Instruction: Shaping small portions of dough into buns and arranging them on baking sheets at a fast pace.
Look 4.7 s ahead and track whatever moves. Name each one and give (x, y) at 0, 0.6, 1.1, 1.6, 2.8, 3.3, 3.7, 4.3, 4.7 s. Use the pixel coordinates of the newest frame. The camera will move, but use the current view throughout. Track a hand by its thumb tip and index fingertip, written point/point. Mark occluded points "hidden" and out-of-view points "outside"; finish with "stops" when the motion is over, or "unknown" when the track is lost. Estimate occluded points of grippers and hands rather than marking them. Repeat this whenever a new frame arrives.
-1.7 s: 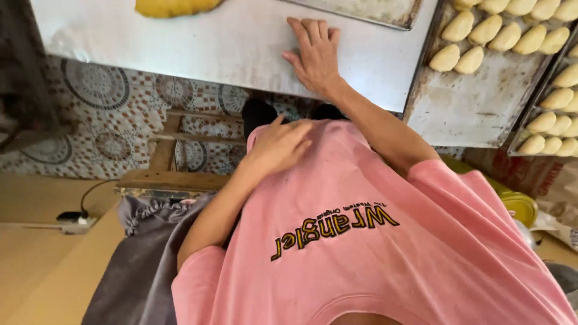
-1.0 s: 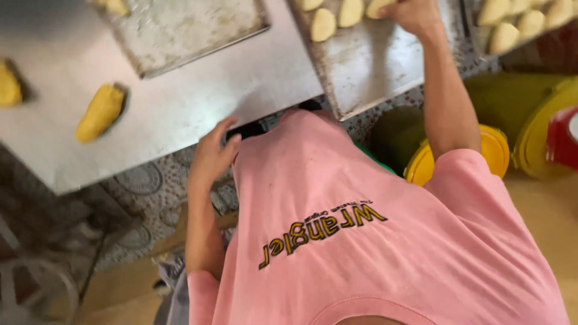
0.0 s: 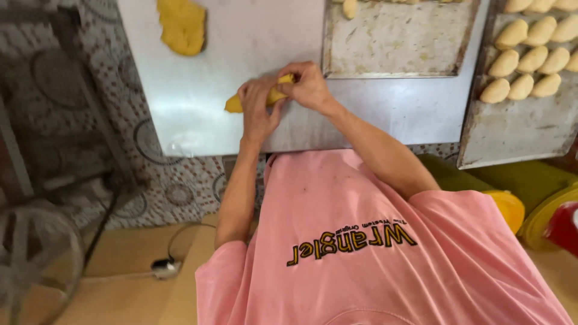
pale dough bun: hidden (385, 24) (451, 152) (429, 171) (485, 198) (437, 178) (381, 136) (363, 142) (353, 146)
yellow filling piece: hidden (409, 115) (434, 131) (395, 143) (415, 146) hidden hidden hidden hidden
left hand: (283, 95)/(278, 80) (356, 27)/(353, 23) (403, 124)/(397, 126) (394, 144)/(389, 129) (438, 147)/(436, 128) (401, 124)/(400, 108) (384, 130)/(343, 113) (304, 141)/(277, 126) (332, 133)/(326, 109)
right hand: (280, 86)/(278, 76) (400, 104)/(405, 100) (410, 130)/(416, 125) (400, 155)/(404, 120) (420, 151)/(425, 151) (396, 164)/(398, 140) (375, 140)/(369, 104) (316, 129)/(321, 100) (328, 103)/(329, 99)

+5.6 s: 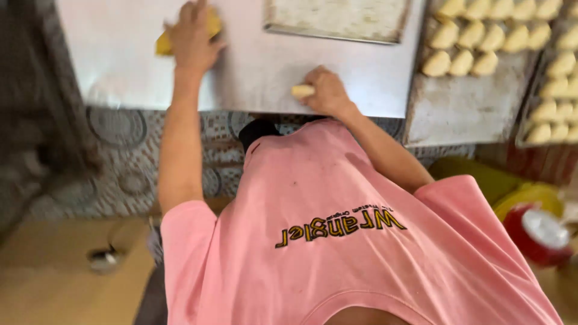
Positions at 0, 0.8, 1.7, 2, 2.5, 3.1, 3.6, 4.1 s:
yellow filling log: (188, 33) (204, 54) (215, 73) (153, 44) stops
pale dough bun: (303, 91) (480, 79) (511, 67) stops
yellow filling piece: hidden hidden (238, 62) (219, 53) (217, 27) (268, 64) (387, 35) (406, 87)
yellow filling piece: hidden hidden hidden hidden hidden hidden (276, 47) (263, 47)
left hand: (221, 43)/(209, 8) (214, 18)/outside (227, 75)/(202, 63) (183, 51)/(147, 23) (181, 105)/(175, 93) (263, 69)/(259, 55) (287, 50)/(289, 34) outside
right hand: (307, 102)/(306, 84) (487, 82)/(504, 88) (227, 57)/(231, 53) (202, 44)/(222, 47) outside (264, 76)/(266, 55) (372, 42)/(381, 29) (390, 87)/(403, 86)

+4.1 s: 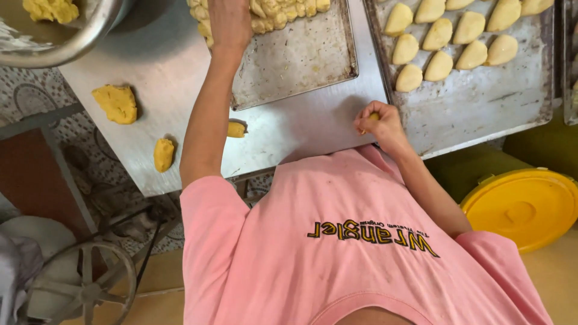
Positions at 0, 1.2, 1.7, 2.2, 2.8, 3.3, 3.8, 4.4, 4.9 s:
pale dough bun: hidden (232, 46) (230, 158) (258, 158) (299, 188) (285, 178) (287, 198) (303, 190) (306, 145)
yellow filling piece: (371, 119) (355, 119) (273, 135) (286, 145) (308, 169) (296, 163) (293, 176) hidden hidden
left hand: (242, 6)/outside (232, 49)/(231, 51) (260, 148)/(246, 136) (266, 142)/(271, 144) (312, 173)/(300, 153) (287, 158)/(289, 150) (308, 183)/(290, 153) (300, 161)/(310, 150) (324, 128)/(289, 113)
right hand: (356, 123)/(367, 120) (335, 121)/(338, 119) (251, 143)/(255, 139) (278, 153)/(279, 131) (322, 193)/(308, 161) (291, 164)/(291, 152) (298, 166)/(298, 159) (310, 168)/(307, 161) (321, 165)/(315, 130)

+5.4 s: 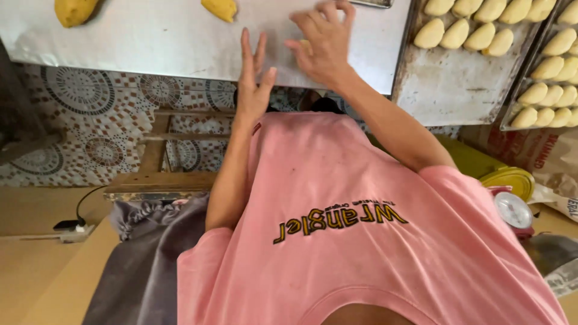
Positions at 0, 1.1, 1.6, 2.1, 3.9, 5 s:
pale dough bun: (305, 47) (299, 64) (501, 59) (548, 33) stops
yellow filling piece: (219, 7) (219, 7) (217, 24) (316, 44) (402, 79) hidden
left hand: (274, 68)/(242, 33) (248, 68)/(260, 55) (224, 30)/(213, 11) (319, 56)/(314, 31) unknown
right hand: (287, 43)/(293, 19) (288, 45)/(302, 12) (470, 62)/(484, 53) (428, 53)/(448, 17) (382, 73)/(392, 68) (328, 59)/(332, 59)

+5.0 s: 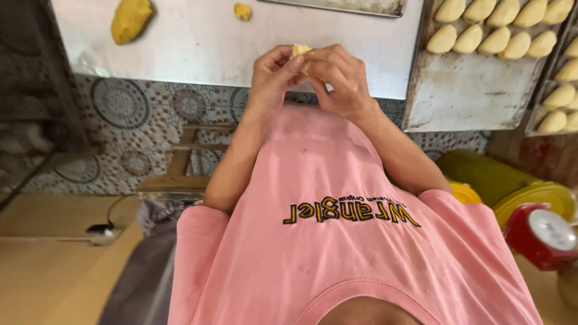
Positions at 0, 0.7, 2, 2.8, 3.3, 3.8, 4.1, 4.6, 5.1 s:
pale dough bun: (302, 57) (323, 81) (318, 54) (340, 69) (349, 97) (321, 50) (319, 52) (315, 54) (364, 62)
yellow filling piece: hidden (353, 85) (321, 61) hidden hidden hidden hidden hidden hidden
left hand: (301, 59)/(303, 57) (325, 86)/(327, 80) (311, 62)/(313, 37) (338, 47)/(354, 42) (371, 99)/(372, 48) (341, 79)/(314, 48) (267, 70)/(230, 41) (305, 82)/(295, 39) (314, 123)/(316, 107)
right hand: (313, 67)/(315, 67) (323, 88)/(330, 81) (323, 53)/(327, 40) (340, 79)/(345, 63) (349, 90)/(355, 88) (320, 77)/(317, 45) (278, 53)/(284, 23) (316, 46)/(306, 34) (287, 47)/(291, 19)

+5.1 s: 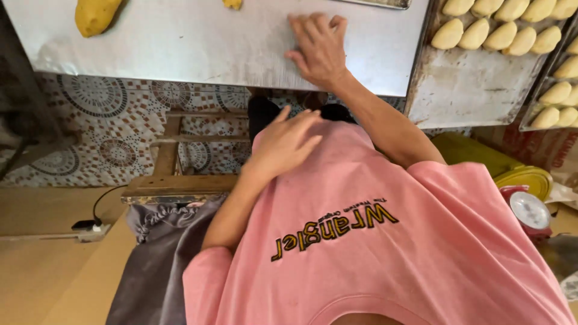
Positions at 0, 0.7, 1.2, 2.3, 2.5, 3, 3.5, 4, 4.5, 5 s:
yellow filling log: (97, 14) (97, 14) (97, 14) (253, 26) (227, 15) (231, 24) (234, 32) (227, 27) (235, 27) (235, 27)
pale dough bun: (367, 64) (434, 76) (436, 69) stops
yellow filling piece: hidden hidden hidden (301, 24) (369, 46) (413, 93) (393, 86) (373, 78) (352, 71) (388, 67)
left hand: (316, 134)/(318, 117) (330, 123)/(325, 103) (158, 27)/(139, 6) (261, 30)/(249, 8) (282, 18)/outside outside outside (210, 12)/outside outside outside
right hand: (289, 54)/(293, 21) (423, 84)/(444, 65) (301, 54)/(297, 31) (301, 16)/(296, 12) (375, 26)/(367, 27) (426, 102)/(413, 80) (407, 56)/(408, 89) (245, 20)/(240, 5) (357, 54)/(352, 54) (366, 70)/(369, 62)

